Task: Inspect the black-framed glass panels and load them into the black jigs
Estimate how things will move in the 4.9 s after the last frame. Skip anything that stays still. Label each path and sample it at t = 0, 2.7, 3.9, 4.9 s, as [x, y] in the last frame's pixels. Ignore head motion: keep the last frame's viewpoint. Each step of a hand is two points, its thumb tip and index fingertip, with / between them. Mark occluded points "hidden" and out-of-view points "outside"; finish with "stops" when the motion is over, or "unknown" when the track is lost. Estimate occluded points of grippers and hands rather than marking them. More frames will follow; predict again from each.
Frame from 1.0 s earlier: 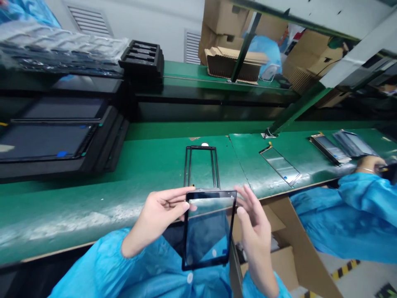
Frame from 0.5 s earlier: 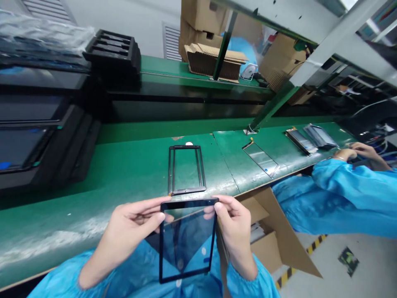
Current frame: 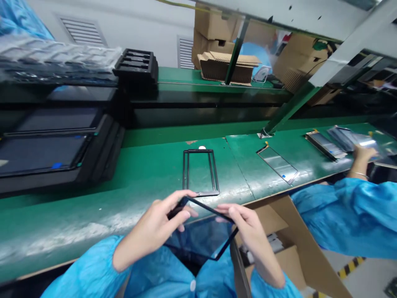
black-framed glass panel: [200, 231] [218, 228] [195, 190] [57, 119]
right hand: [227, 207]/[218, 208] [260, 204]/[245, 195] [230, 192]/[231, 180] [238, 173]/[237, 164]

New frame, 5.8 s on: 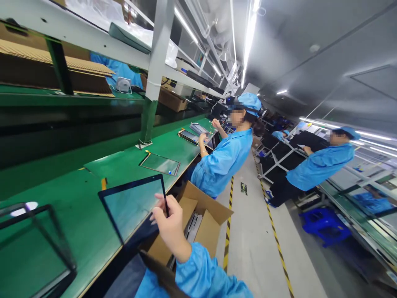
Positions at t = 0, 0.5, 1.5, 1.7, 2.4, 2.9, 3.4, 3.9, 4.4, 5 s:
touchscreen glass with ribbon cable: [135, 211] outside outside outside outside outside outside outside outside outside
black plastic bezel frame: [65, 287] outside outside outside outside [113, 297] outside outside outside outside
right hand: [154, 208]/[153, 197] [103, 282]/[115, 242] outside/[107, 254] [93, 297]/[111, 251] [92, 296]/[107, 253] outside/[101, 256] [72, 270]/[72, 267] outside [98, 255]/[91, 288] [81, 286]/[83, 281]

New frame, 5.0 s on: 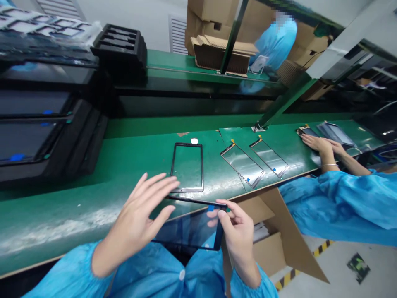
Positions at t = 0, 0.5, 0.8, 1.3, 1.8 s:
touchscreen glass with ribbon cable: [189, 223] [177, 236] [185, 233] [189, 234] [188, 217]
black plastic bezel frame: [189, 223] [177, 236] [185, 233] [189, 234] [188, 217]
left hand: [173, 205]/[179, 183] [185, 217]/[198, 207] [180, 202]/[188, 193] [179, 216]/[184, 188] [164, 197]/[162, 187]
right hand: [220, 207]/[215, 203] [201, 215]/[196, 204] [217, 196]/[205, 199] [206, 201]/[197, 213] [228, 199]/[220, 193]

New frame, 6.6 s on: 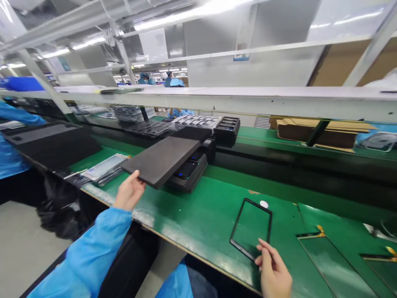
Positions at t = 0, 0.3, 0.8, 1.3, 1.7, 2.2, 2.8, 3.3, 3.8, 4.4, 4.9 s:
touchscreen glass with ribbon cable: [338, 269] [338, 269] [338, 269] [306, 282] [276, 294] [276, 281] [268, 278] [268, 283] [266, 288] [261, 290] [256, 268]
black plastic bezel frame: [251, 230] [251, 230] [251, 230] [256, 243] [262, 286] outside [264, 297] outside outside outside [243, 288]
black foam pad: [163, 159] [175, 160] stops
left hand: [138, 169]/[142, 167] [160, 166]/[160, 166] [239, 201]/[236, 199] [252, 209]/[253, 202] [248, 231]/[251, 219] [252, 239]/[255, 226] [249, 239]/[250, 223] [251, 247]/[251, 234] [248, 257]/[249, 244] [250, 273]/[263, 249] [235, 239]/[229, 227]
right hand: [262, 247]/[260, 242] [270, 253]/[266, 246] [315, 293]/[325, 276] unknown

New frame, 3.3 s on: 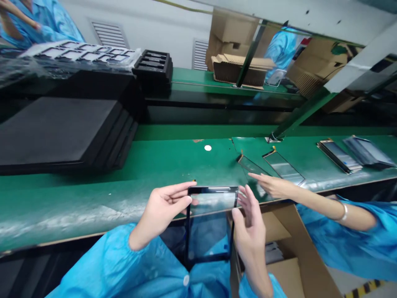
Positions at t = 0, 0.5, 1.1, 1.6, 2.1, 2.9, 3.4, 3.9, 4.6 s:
touchscreen glass with ribbon cable: [211, 225] [209, 237] [204, 240] [199, 219] [201, 222] [194, 230] [196, 230] [195, 217] [177, 240]
black plastic bezel frame: [211, 225] [203, 237] [201, 238] [197, 223] [199, 226] [193, 235] [192, 238] [196, 221] [184, 237]
left hand: [195, 197]/[195, 183] [193, 208]/[194, 194] [198, 217]/[207, 191] [179, 199]/[173, 188] [190, 205]/[196, 189] [193, 199]/[198, 191] [190, 208]/[195, 191] [178, 197]/[176, 188] [196, 220]/[208, 208]
right hand: [234, 206]/[240, 188] [231, 201]/[226, 199] [216, 206]/[212, 198] [238, 200]/[229, 210] [226, 210]/[223, 206] [226, 198]/[214, 202] [221, 201]/[212, 213] [241, 200]/[230, 194] [209, 214]/[206, 202]

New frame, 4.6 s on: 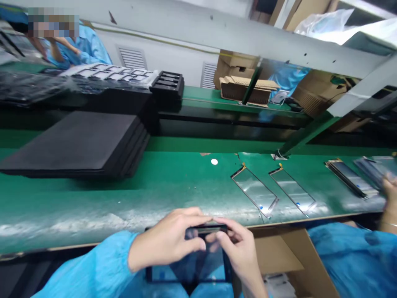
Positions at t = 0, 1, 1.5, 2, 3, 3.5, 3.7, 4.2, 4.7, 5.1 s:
touchscreen glass with ribbon cable: [189, 255] [73, 139] hidden hidden hidden hidden hidden [66, 142] stops
black plastic bezel frame: [189, 255] [73, 139] hidden hidden hidden hidden hidden [66, 142] stops
stack of white-sleeved frames: [279, 286] [279, 286] [279, 286] [279, 286] [270, 261] outside [310, 262] [225, 186] [211, 184] [208, 183]
left hand: [204, 237]/[216, 225] [36, 129]/[29, 129] unknown
right hand: [217, 231]/[213, 218] [238, 192]/[235, 191] [298, 251]/[300, 251] [261, 248]/[259, 249] [247, 262]/[250, 265] outside outside/[319, 288] [243, 185]/[239, 177] [233, 178]/[231, 173] [237, 177]/[235, 173]

